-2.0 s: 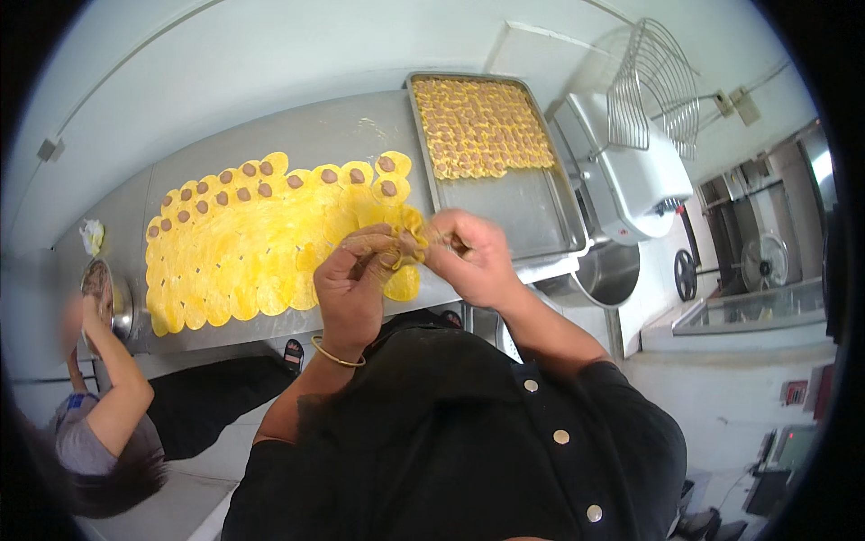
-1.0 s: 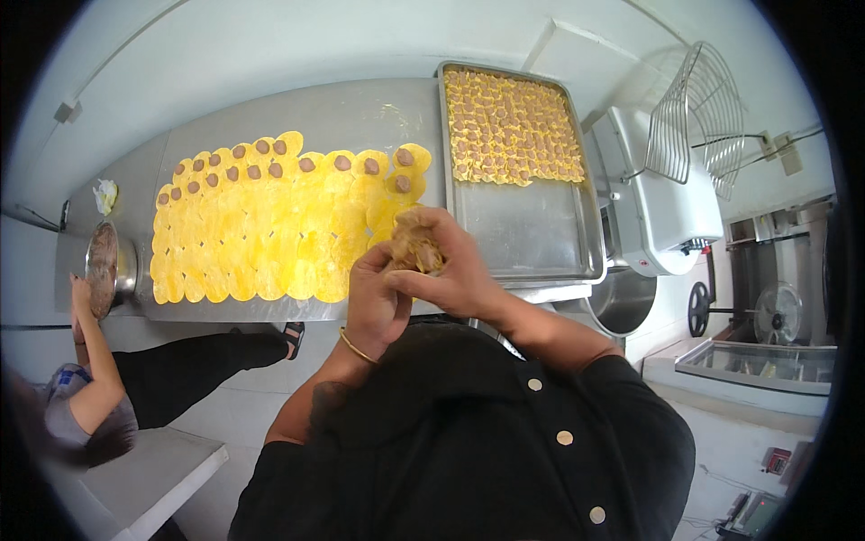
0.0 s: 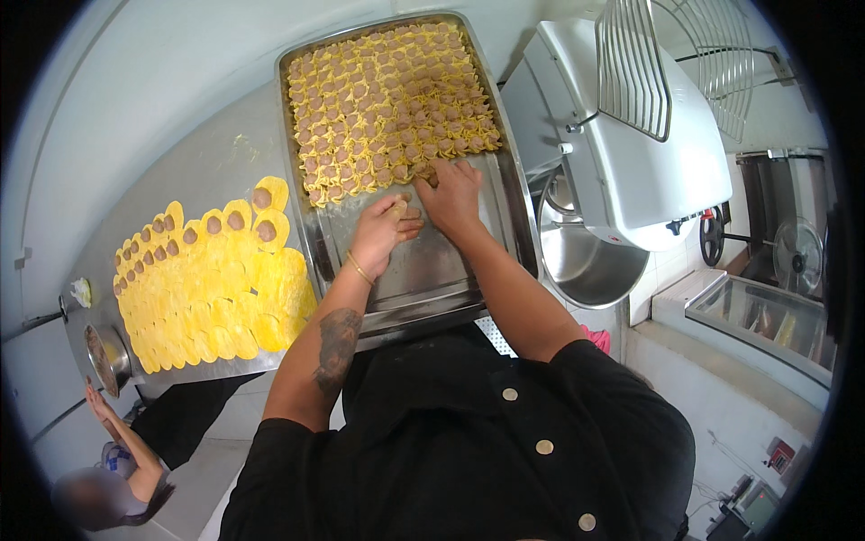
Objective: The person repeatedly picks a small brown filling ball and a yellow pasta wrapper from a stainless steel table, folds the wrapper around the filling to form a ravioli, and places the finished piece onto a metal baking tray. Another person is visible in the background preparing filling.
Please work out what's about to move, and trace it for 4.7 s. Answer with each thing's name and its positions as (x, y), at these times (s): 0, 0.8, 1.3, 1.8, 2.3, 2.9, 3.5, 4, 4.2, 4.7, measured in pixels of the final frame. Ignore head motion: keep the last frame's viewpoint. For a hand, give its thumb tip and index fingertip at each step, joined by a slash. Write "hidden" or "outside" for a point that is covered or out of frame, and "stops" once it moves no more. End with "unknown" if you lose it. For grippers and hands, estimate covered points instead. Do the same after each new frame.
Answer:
yellow wrapper with brown filling: (172, 219) (172, 219) (204, 174) (211, 160) (201, 221) (235, 308) (183, 372) (187, 413) (197, 403) (284, 358)
left hand: (402, 200)/(411, 196) (245, 287)/(259, 273) (166, 258)/(175, 251) (221, 170)/(229, 165) (193, 217)/(198, 204) (230, 310)/(226, 298) (192, 367)/(188, 355) (186, 380)/(180, 368) (205, 368)/(206, 339) (277, 346)/(295, 319)
right hand: (421, 181)/(430, 173) (248, 193)/(236, 186) (234, 158)/(227, 159) (229, 166)/(230, 157) (226, 216)/(222, 204) (265, 301)/(259, 292) (215, 352)/(218, 339) (186, 396)/(165, 351) (179, 385)/(174, 351) (271, 350)/(272, 327)

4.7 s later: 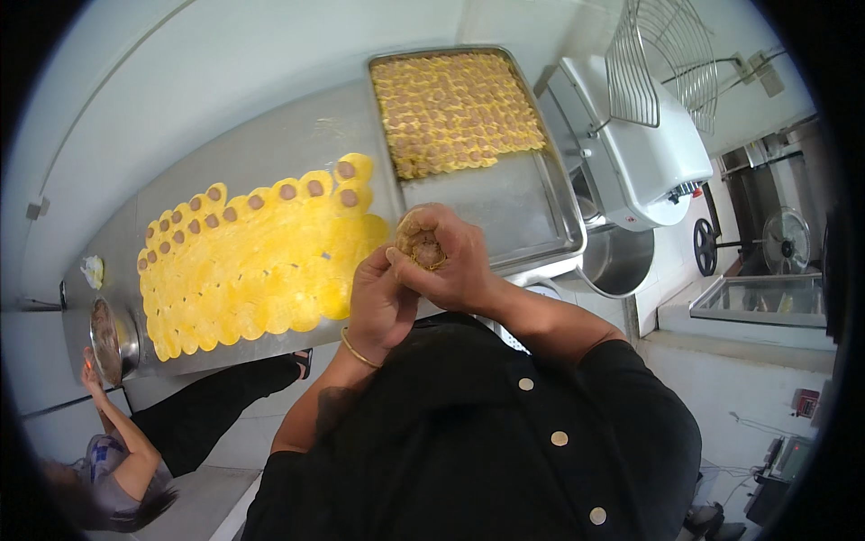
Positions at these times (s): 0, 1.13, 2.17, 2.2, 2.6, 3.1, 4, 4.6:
yellow wrapper with brown filling: (424, 249) (509, 158) hidden hidden hidden hidden hidden hidden
yellow wrapper with brown filling: (215, 195) (215, 195) (301, 130) (307, 127) (303, 141) (361, 158) (370, 242) (317, 319)
left hand: (401, 255)/(417, 234) (482, 184)/(488, 188) (253, 188)/(264, 183) (259, 175)/(270, 170) (312, 144)/(315, 134) (352, 167)/(354, 155) (343, 241)/(349, 219) (309, 300)/(306, 286)
right hand: (395, 256)/(406, 228) (497, 172)/(504, 167) (322, 138)/(322, 136) (331, 136)/(331, 133) (326, 152)/(324, 146) (373, 159)/(366, 153) (396, 228)/(385, 216) (356, 308)/(372, 298)

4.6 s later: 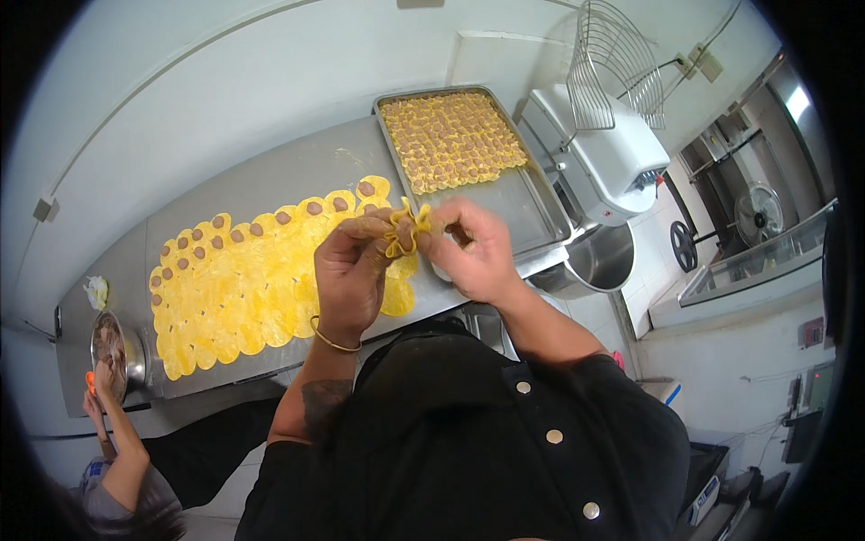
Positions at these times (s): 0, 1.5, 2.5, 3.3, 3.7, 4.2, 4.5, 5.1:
yellow wrapper with brown filling: (406, 230) (520, 193) (512, 161) hidden hidden hidden hidden hidden
yellow wrapper with brown filling: (219, 222) (219, 222) (219, 222) (219, 222) (321, 151) (341, 164) (393, 169) (471, 164)
left hand: (382, 239)/(382, 225) (466, 207)/(486, 212) (485, 198)/(489, 203) (269, 252)/(278, 246) (304, 178)/(307, 175) (342, 167)/(343, 163) (380, 174)/(378, 169) (435, 180)/(440, 171)
right hand: (421, 244)/(432, 237) (487, 223)/(492, 200) (504, 183)/(508, 181) (252, 216)/(240, 221) (346, 158)/(345, 156) (373, 173)/(374, 169) (402, 179)/(394, 175) (466, 182)/(454, 168)

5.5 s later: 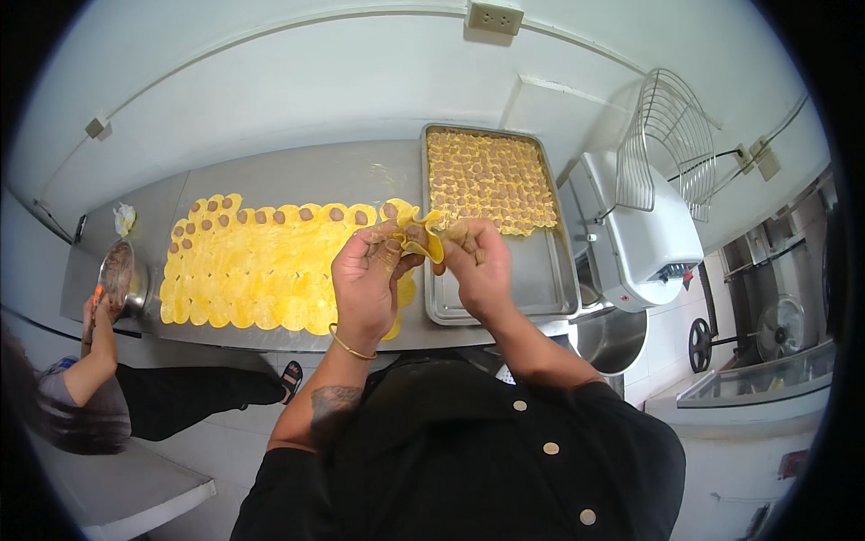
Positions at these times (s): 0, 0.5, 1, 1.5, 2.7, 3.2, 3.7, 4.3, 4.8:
yellow wrapper with brown filling: (418, 235) (392, 257) (407, 273) (496, 261) (536, 231) hidden hidden hidden hidden
yellow wrapper with brown filling: (228, 203) (228, 203) (228, 203) (228, 203) (228, 203) (228, 203) (228, 203) (235, 202) (334, 164)
left hand: (397, 241)/(401, 229) (377, 262)/(383, 248) (396, 268)/(410, 263) (470, 277)/(478, 265) (517, 245)/(521, 250) (386, 248)/(397, 249) (288, 252)/(299, 249) (272, 218)/(279, 217) (329, 189)/(334, 187)
right hand: (442, 242)/(439, 239) (403, 282)/(417, 270) (381, 265)/(405, 241) (462, 270)/(477, 255) (526, 244)/(530, 234) (455, 194)/(449, 186) (270, 200)/(258, 201) (266, 206)/(258, 206) (354, 182)/(353, 177)

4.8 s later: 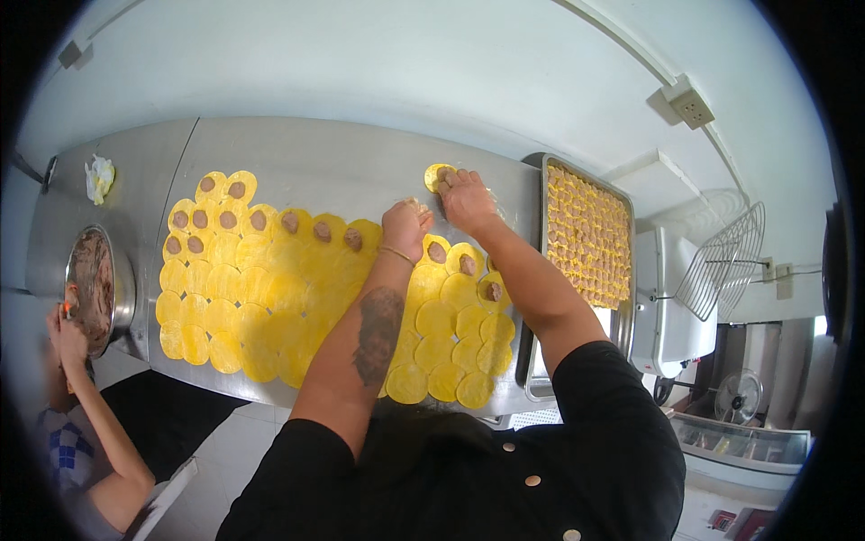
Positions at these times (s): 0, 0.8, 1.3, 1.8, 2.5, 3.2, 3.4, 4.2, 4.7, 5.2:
yellow wrapper with brown filling: (439, 177) (558, 291) (612, 393) (584, 451) (591, 467) (613, 395) (632, 376) (626, 314) (624, 310) hidden
left hand: (415, 200)/(419, 195) (521, 269)/(523, 251) (564, 374)/(569, 359) (534, 417)/(540, 408) (538, 415)/(549, 398) (576, 384)/(579, 372) (590, 355)/(597, 353) (595, 318)/(592, 320) (591, 313)/(593, 310) (575, 329)/(573, 327)
right hand: (447, 196)/(445, 188) (533, 280)/(529, 257) (591, 370)/(585, 357) (558, 419)/(561, 400) (539, 424)/(587, 383) (574, 390)/(592, 367) (595, 372)/(610, 354) (607, 315)/(609, 313) (605, 307)/(609, 298) (614, 298)/(613, 293)

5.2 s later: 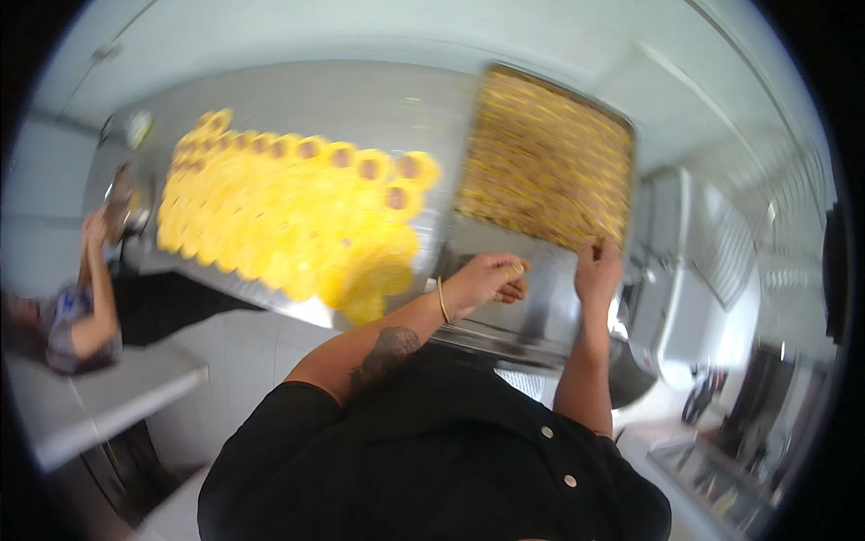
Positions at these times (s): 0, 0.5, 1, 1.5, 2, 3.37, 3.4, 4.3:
yellow wrapper with brown filling: (220, 122) (220, 122) (303, 83) (339, 96) (354, 134) (256, 349) (268, 332) (440, 334)
left hand: (514, 266)/(521, 268) (294, 250)/(313, 244) (229, 142)/(242, 139) (357, 96)/(368, 91) (349, 128)/(359, 120) (285, 287)/(286, 272) (282, 287)/(284, 271) (417, 300)/(453, 285)
right hand: (588, 240)/(591, 235) (281, 113)/(265, 113) (336, 92)/(342, 90) (359, 110)/(362, 102) (372, 135)/(369, 123) (308, 334)/(322, 328) (305, 336)/(318, 330) (407, 314)/(460, 259)

